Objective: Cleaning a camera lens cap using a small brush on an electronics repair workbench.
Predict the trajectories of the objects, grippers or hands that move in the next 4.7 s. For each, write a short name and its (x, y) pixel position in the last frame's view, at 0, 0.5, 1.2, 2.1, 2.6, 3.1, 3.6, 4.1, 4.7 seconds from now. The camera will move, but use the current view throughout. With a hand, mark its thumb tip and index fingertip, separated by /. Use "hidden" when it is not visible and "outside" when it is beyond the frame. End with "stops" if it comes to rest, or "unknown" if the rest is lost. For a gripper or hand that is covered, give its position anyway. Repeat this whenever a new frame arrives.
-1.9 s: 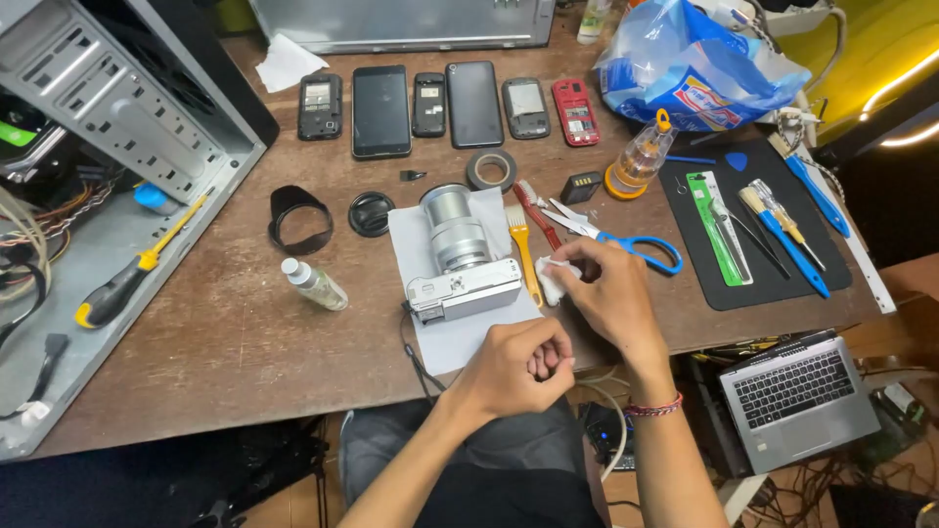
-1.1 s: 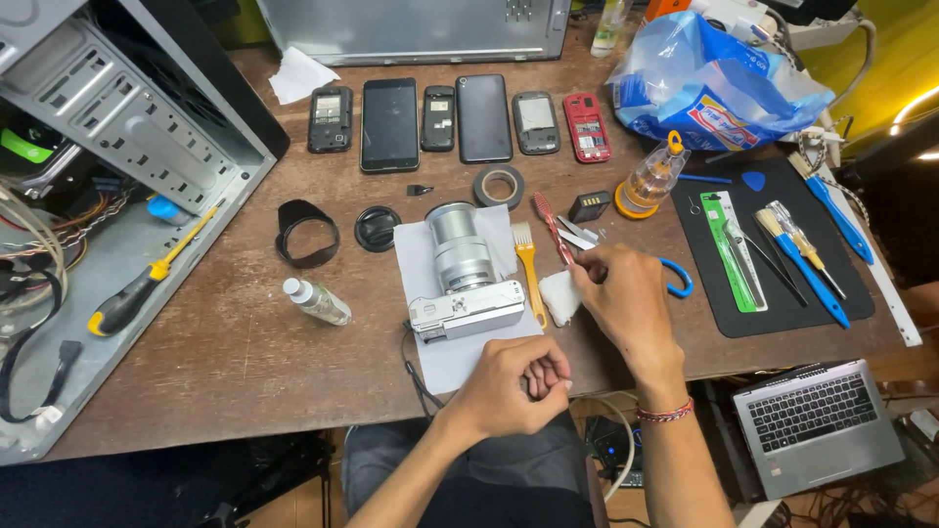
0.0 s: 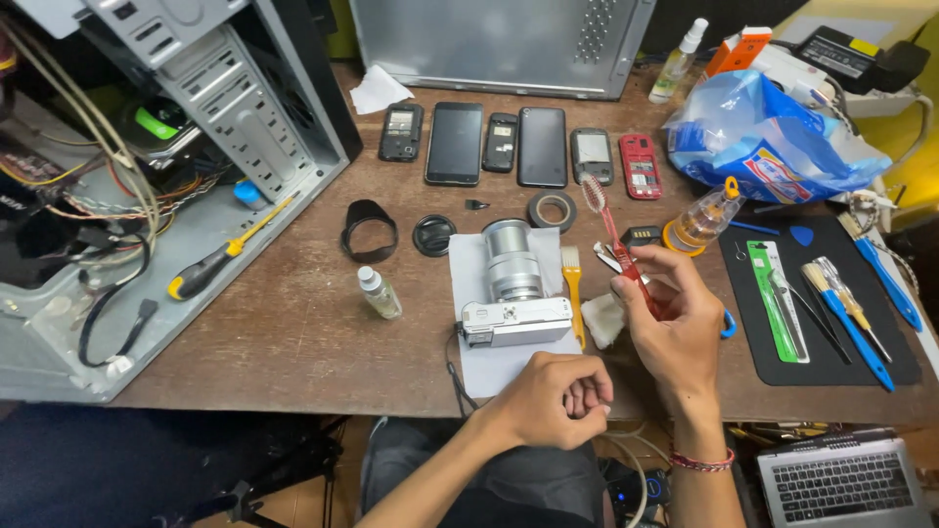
red toothbrush: (619, 246) (567, 262) (498, 288) (429, 297) (428, 296) (429, 299) (444, 288) (498, 261) (572, 255)
small clear spray bottle: (380, 293) (377, 293) (414, 316) (391, 270) (387, 274) (380, 274) (373, 274) (367, 275) (357, 274)
left hand: (597, 411)/(602, 404) (351, 287)/(316, 261) (370, 254)/(392, 317) (353, 244)/(382, 300) (350, 245)/(369, 308) (346, 239)/(369, 301) (351, 242)/(377, 289) (336, 254)/(358, 265) (449, 283)/(450, 268)
right hand: (621, 278)/(633, 255) (573, 292)/(580, 267) (506, 337)/(512, 309) (432, 338)/(436, 312) (434, 339)/(432, 301) (434, 341)/(431, 303) (455, 335)/(452, 300) (505, 300)/(506, 266) (568, 287)/(564, 265)

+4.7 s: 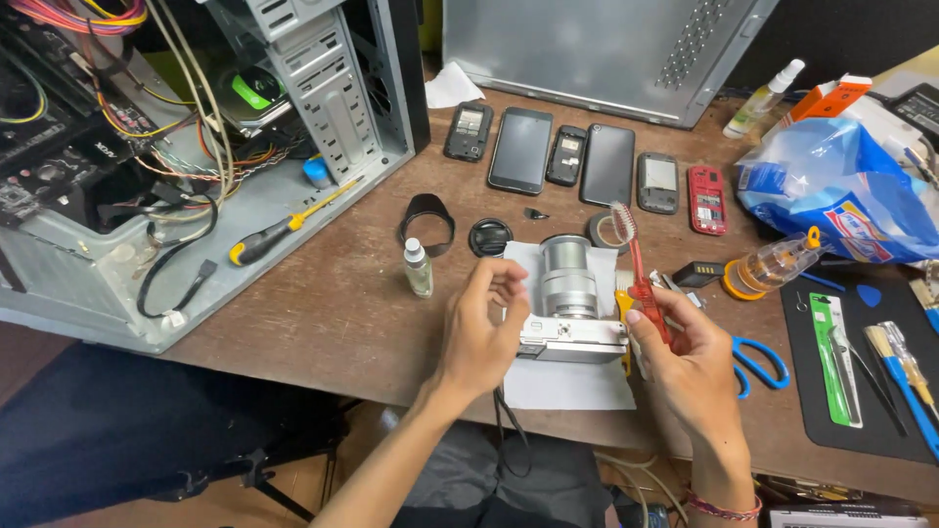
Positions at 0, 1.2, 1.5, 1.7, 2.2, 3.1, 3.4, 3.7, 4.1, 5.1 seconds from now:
red toothbrush: (641, 285) (648, 277) (648, 253) (646, 246) (651, 249) (593, 308) (639, 373) (641, 402) (627, 413) (642, 414)
silver and white camera: (568, 311) (580, 288) (579, 263) (578, 257) (578, 254) stops
round black lens cap: (490, 238) (490, 238) (490, 238) (490, 238) (491, 237) (493, 237) (532, 269) (580, 366) stops
left hand: (521, 296)/(523, 280) (615, 265)/(540, 229) (607, 236)/(542, 206) (602, 230)/(542, 203) (527, 213)/(519, 201) (496, 261)/(477, 232) (540, 300)/(519, 232) (583, 391)/(577, 339) (586, 392)/(577, 338) (582, 387)/(571, 327)
right hand: (634, 316)/(631, 293) (632, 307)/(632, 289) (627, 277)/(629, 262) (625, 270)/(628, 255) (632, 272)/(634, 255) (579, 340)/(581, 324) (627, 403)/(626, 380) (649, 430)/(639, 403) (635, 444)/(633, 412) (647, 441)/(649, 411)

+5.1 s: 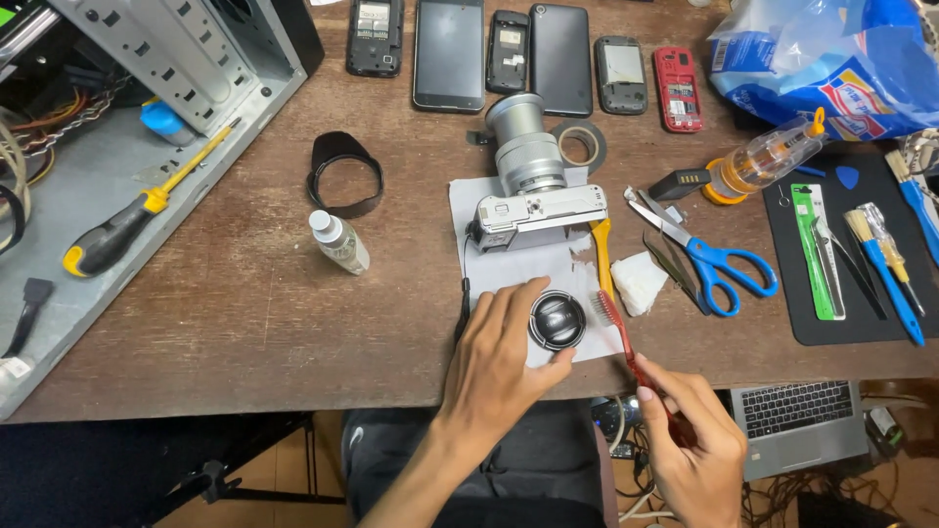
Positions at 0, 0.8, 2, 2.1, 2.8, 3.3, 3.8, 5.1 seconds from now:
red toothbrush: (634, 362) (637, 353) (658, 303) (656, 303) (653, 313) (645, 321) (612, 329) (622, 310)
round black lens cap: (556, 321) (564, 296) (563, 203) (563, 200) (562, 227) (552, 231) (543, 247) (542, 284)
left hand: (564, 345)/(544, 281) (574, 321)/(554, 254) (546, 141)/(593, 165) (547, 140)/(586, 159) (544, 167)/(564, 177) (535, 184)/(569, 180) (523, 191)/(572, 199) (497, 177)/(604, 265)
right hand: (644, 392)/(641, 357) (648, 387)/(651, 348) (667, 351)/(677, 302) (666, 350)/(676, 301) (659, 361)/(672, 315) (653, 363)/(665, 320) (625, 363)/(630, 330) (676, 344)/(649, 334)

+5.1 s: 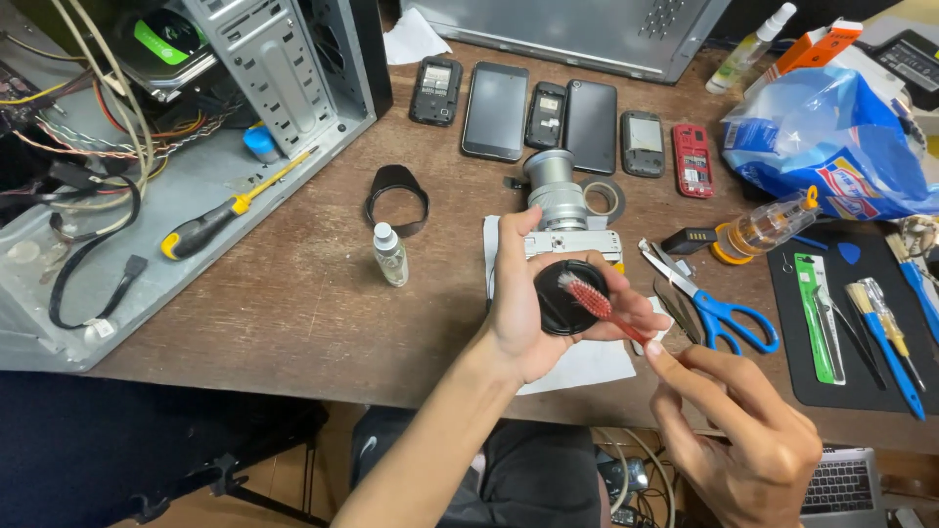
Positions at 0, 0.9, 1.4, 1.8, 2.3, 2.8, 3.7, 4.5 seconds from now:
red toothbrush: (634, 333) (621, 340) (627, 347) (623, 343) (642, 323) (623, 328) (624, 346) (612, 354)
round black lens cap: (569, 298) (557, 302) (547, 296) (562, 310) (542, 292) (577, 306) (562, 282) (574, 296)
left hand: (538, 212)/(621, 289) (526, 225)/(612, 295) (531, 228)/(593, 281) (531, 223)/(608, 303) (504, 202)/(567, 269) (553, 216)/(602, 289) (558, 237)/(586, 252) (572, 249)/(586, 262)
right hand: (679, 369)/(656, 353) (663, 378)/(639, 355) (663, 380)/(642, 363) (665, 378)/(636, 361) (666, 366)/(661, 348) (640, 357)/(633, 341) (666, 386)/(648, 366) (652, 392)/(634, 374)

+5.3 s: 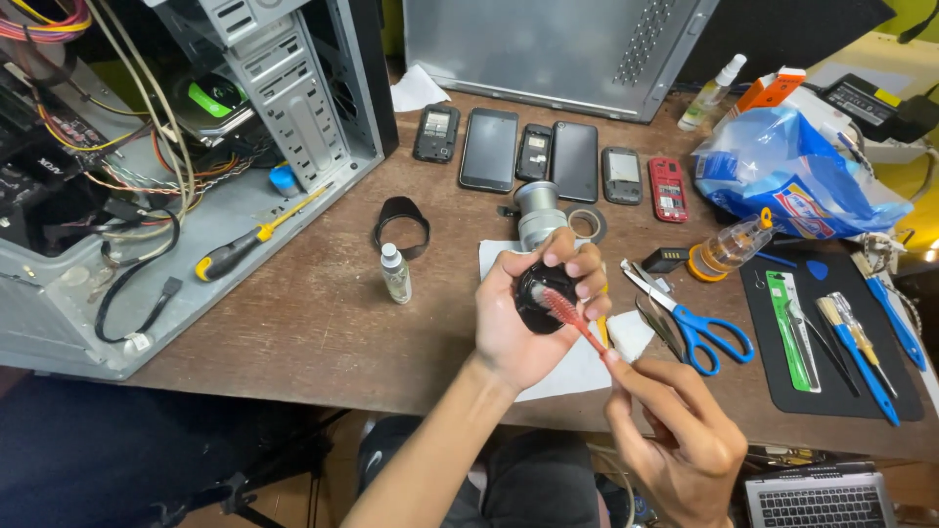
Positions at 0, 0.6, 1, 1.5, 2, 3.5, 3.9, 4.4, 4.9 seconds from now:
red toothbrush: (596, 345) (605, 351) (599, 360) (607, 346) (631, 353) (610, 335) (598, 343) (581, 332) (605, 338)
round black lens cap: (546, 298) (549, 295) (551, 288) (565, 305) (537, 291) (549, 294) (534, 285) (545, 293) (553, 301)
left hand: (546, 257)/(551, 273) (539, 275)/(547, 266) (538, 270)/(550, 254) (557, 288)/(564, 273) (521, 266)/(533, 257) (533, 253)/(577, 220) (513, 247)/(551, 203) (518, 241)/(594, 210) (499, 244)/(614, 201)
right hand: (623, 377)/(605, 362) (629, 381)/(617, 366) (625, 387)/(610, 379) (627, 373)/(617, 362) (658, 383)/(640, 362) (621, 364)/(613, 343) (610, 379)/(599, 359) (594, 366)/(587, 347) (618, 368)/(612, 349)

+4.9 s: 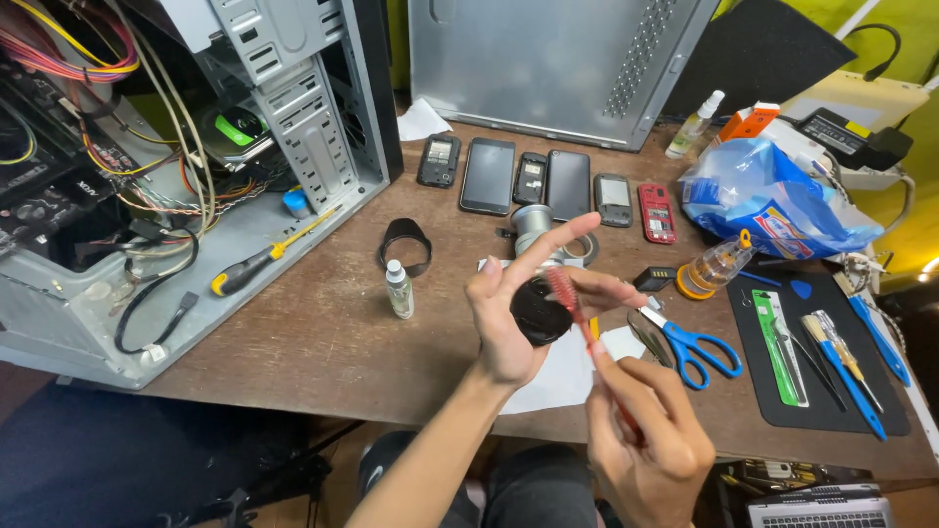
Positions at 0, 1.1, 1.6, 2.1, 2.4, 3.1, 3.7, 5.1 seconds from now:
red toothbrush: (591, 343) (574, 365) (590, 347) (612, 362) (603, 361) (606, 367) (584, 365) (662, 294)
round black lens cap: (543, 308) (541, 307) (555, 317) (532, 302) (530, 305) (528, 303) (537, 309) (585, 291)
left hand: (493, 256)/(597, 219) (482, 238)/(609, 230) (500, 250)/(628, 289) (474, 240)/(570, 282) (481, 239)/(561, 299) (481, 238)/(534, 295) (479, 241)/(566, 309) (534, 289)/(573, 256)
right hand: (605, 372)/(597, 353) (600, 396)/(579, 385) (604, 377)/(597, 360) (633, 388)/(620, 374) (621, 385)/(612, 369) (623, 390)/(614, 376) (612, 393)/(594, 378) (619, 304)/(614, 309)

